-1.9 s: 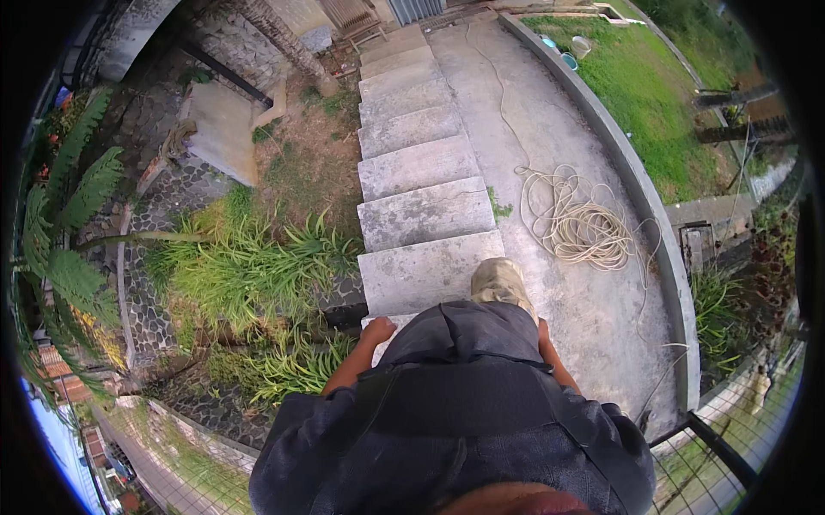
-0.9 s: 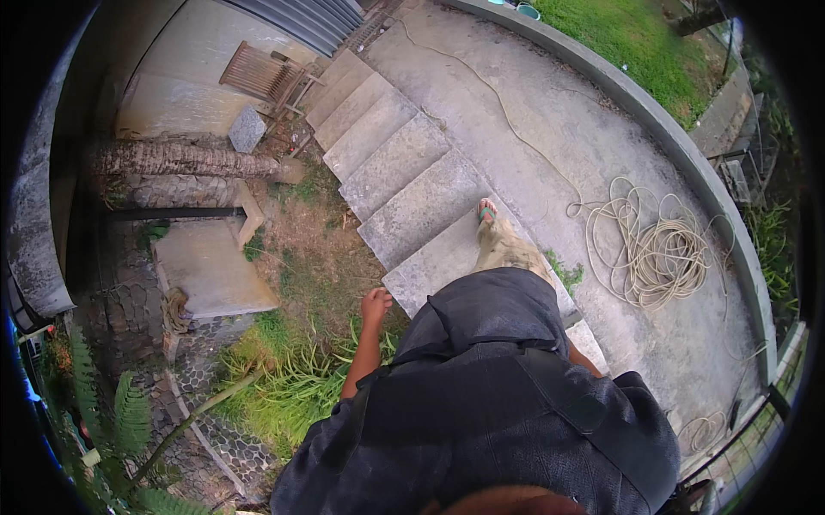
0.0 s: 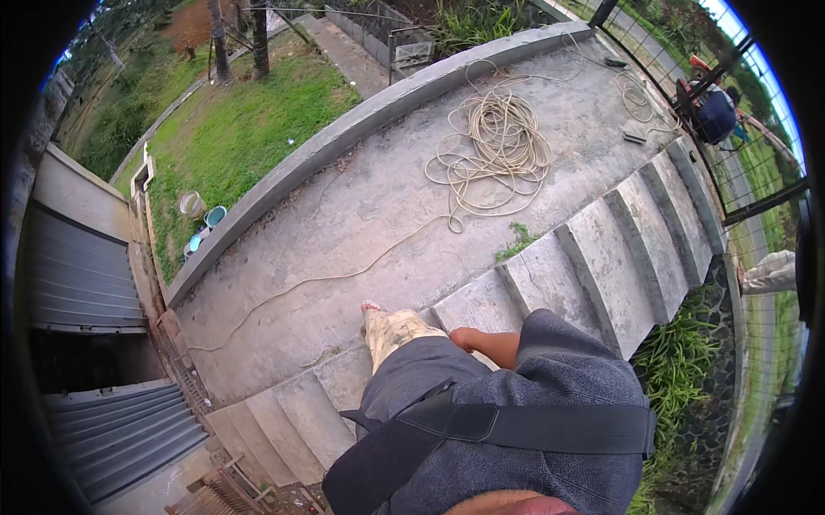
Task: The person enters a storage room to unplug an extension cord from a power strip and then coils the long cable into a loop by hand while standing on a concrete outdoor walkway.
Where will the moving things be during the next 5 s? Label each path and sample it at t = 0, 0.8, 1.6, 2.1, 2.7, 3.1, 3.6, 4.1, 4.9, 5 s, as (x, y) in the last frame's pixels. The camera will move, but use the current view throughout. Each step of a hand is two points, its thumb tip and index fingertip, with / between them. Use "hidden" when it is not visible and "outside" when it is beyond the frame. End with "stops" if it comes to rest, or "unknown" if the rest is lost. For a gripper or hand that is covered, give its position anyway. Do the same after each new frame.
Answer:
left hand: (353, 421)/(356, 420) (275, 279)/(276, 277) (236, 350)/(241, 350) (187, 339)/(192, 339) (172, 352)/(176, 353) (149, 375)/(152, 376) (141, 377)/(144, 378) (131, 391)/(132, 390) (113, 404)/(114, 402) (110, 400)/(112, 398)
right hand: (455, 353)/(458, 348) (386, 265)/(390, 269) (245, 242)/(250, 242) (185, 257)/(190, 255) (157, 290)/(160, 290) (144, 322)/(147, 321) (123, 346)/(125, 345) (109, 369)/(110, 369) (96, 383)/(97, 382) (95, 389)/(96, 388)

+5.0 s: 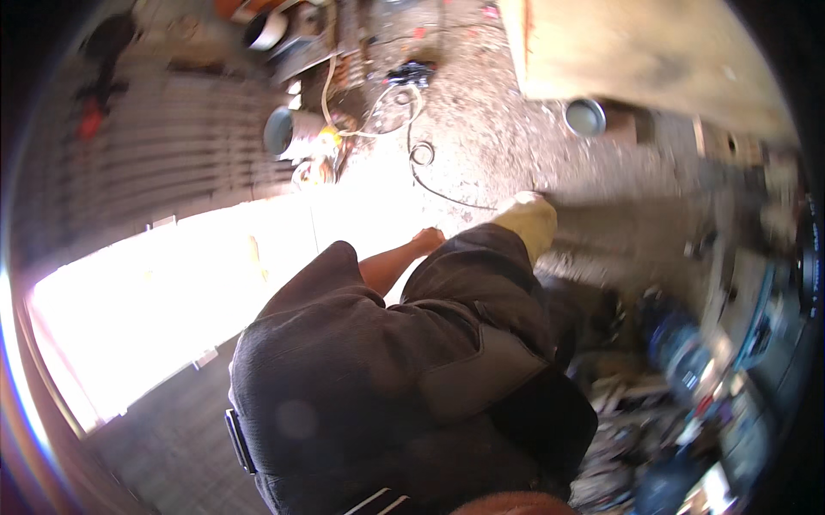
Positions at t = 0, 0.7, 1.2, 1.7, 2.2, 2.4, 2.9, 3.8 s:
long cream extension cord: (331, 126) (331, 126) (331, 126) (331, 126) (331, 126) (331, 126) (331, 126) outside
left hand: (449, 243)/(441, 245) (517, 223)/(514, 223) (480, 250)/(482, 253) (342, 134)/(351, 138) (366, 75)/(371, 79) (325, 7)/(330, 10) outside outside
right hand: (551, 344)/(545, 342) (654, 220)/(650, 222) (563, 131)/(565, 136) (455, 16)/(456, 17) outside outside outside outside

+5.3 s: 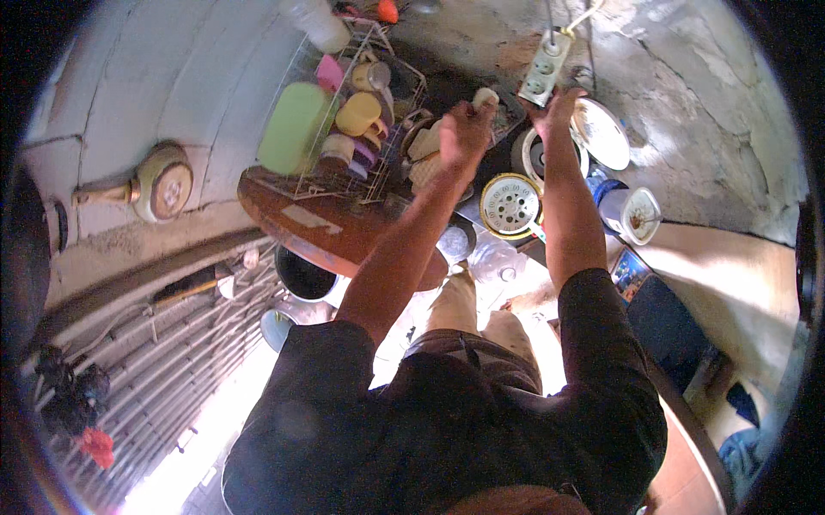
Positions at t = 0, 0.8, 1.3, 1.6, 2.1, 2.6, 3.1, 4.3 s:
long cream extension cord: (485, 103) (459, 340) (435, 430) (393, 499) outside (351, 514) (298, 482) (215, 438)
white power strip: (545, 67) (516, 58) (516, 58) (516, 58) hidden hidden hidden hidden
left hand: (507, 109)/(493, 122) (609, 370)/(592, 343) outside outside outside outside (319, 493)/(320, 489) (210, 437)/(212, 435)
right hand: (597, 98)/(558, 78) (507, 313)/(504, 280) (460, 350)/(452, 336) (421, 376)/(421, 370) (364, 405)/(356, 399) (333, 443)/(329, 444) (293, 451)/(287, 445) (222, 444)/(217, 437)

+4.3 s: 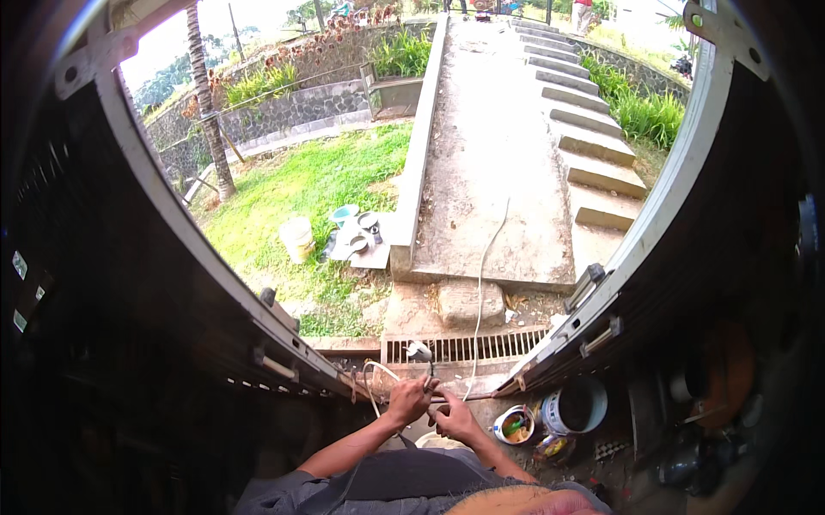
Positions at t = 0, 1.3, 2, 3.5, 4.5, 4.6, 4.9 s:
long cream extension cord: (432, 390) (425, 179) (440, 159) (388, 185) (436, 148) (435, 148) (412, 147)
left hand: (434, 381)/(425, 381) (392, 151)/(388, 161) (355, 128)/(357, 138) (313, 122)/(315, 129) (321, 135)/(322, 143) (329, 138)/(331, 144) (376, 142)/(398, 157)
right hand: (432, 412)/(432, 395) (450, 227)/(458, 223) (497, 198)/(503, 200) (518, 289)/(516, 293) (525, 222)/(521, 210) (516, 217)/(513, 204) (431, 204)/(430, 179)

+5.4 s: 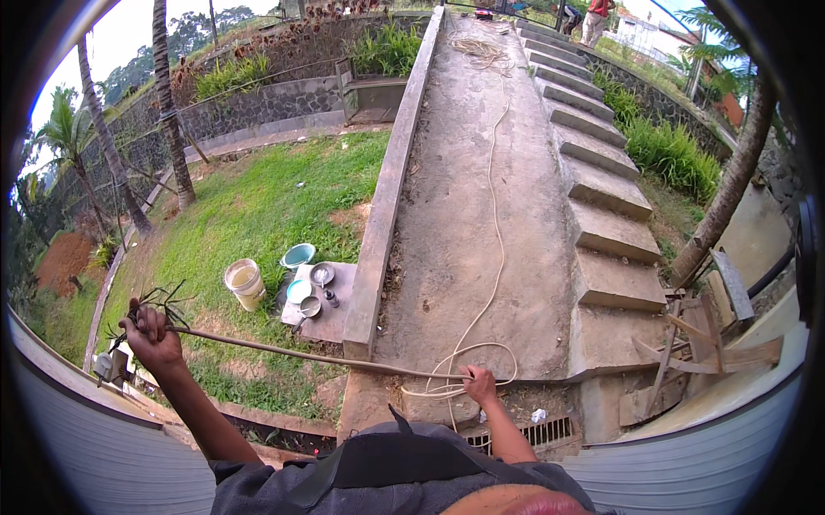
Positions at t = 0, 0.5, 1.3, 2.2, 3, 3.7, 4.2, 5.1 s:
long cream extension cord: (361, 364) (352, 413) (407, 374) (373, 348) (355, 358) (239, 349) (393, 374) (396, 339)
left hand: (121, 316)/(134, 298) (63, 318)/(73, 319) (343, 347)/(372, 342) (290, 282)/(302, 307) (305, 286)/(325, 296) (132, 250)/(142, 245) (275, 291)/(286, 314) (410, 342)/(425, 346)
right hand: (462, 368)/(469, 374) (596, 419)/(599, 422) (418, 394)/(416, 378) (412, 402)/(416, 368) (455, 428)/(462, 429) (510, 460)/(512, 459) (499, 392)/(504, 402) (427, 359)/(435, 335)

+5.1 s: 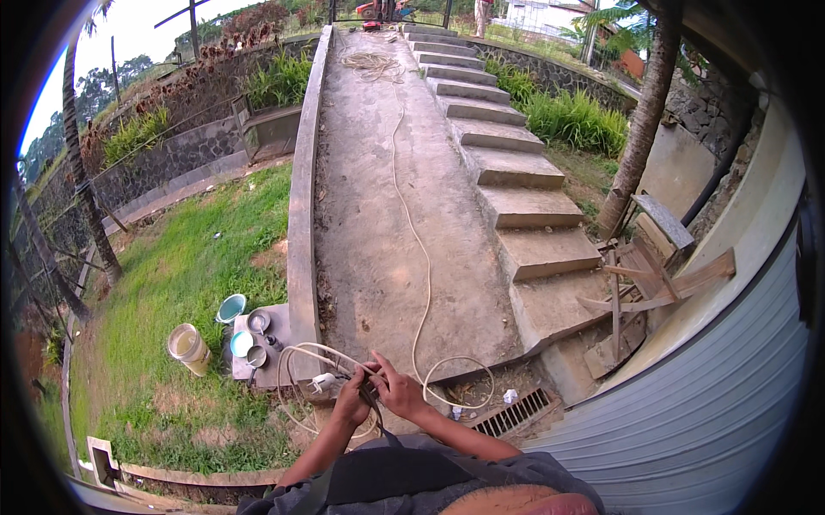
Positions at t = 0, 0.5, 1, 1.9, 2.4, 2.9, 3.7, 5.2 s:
long cream extension cord: (342, 367) (345, 379) (344, 380) (328, 321) (353, 370) (371, 364) (360, 273) (215, 353)
left hand: (356, 366)/(372, 365) (289, 334)/(305, 345) (342, 328)/(349, 350) (198, 235)/(218, 226) (277, 285)/(285, 291) (281, 297)/(288, 302) (213, 259)/(232, 261) (184, 297)/(187, 310)
right hand: (377, 377)/(377, 353) (385, 405)/(386, 391) (366, 401)/(366, 396) (391, 350)/(384, 342) (370, 373)/(360, 370) (370, 376)/(368, 359) (486, 347)/(480, 374) (480, 413)/(487, 418)

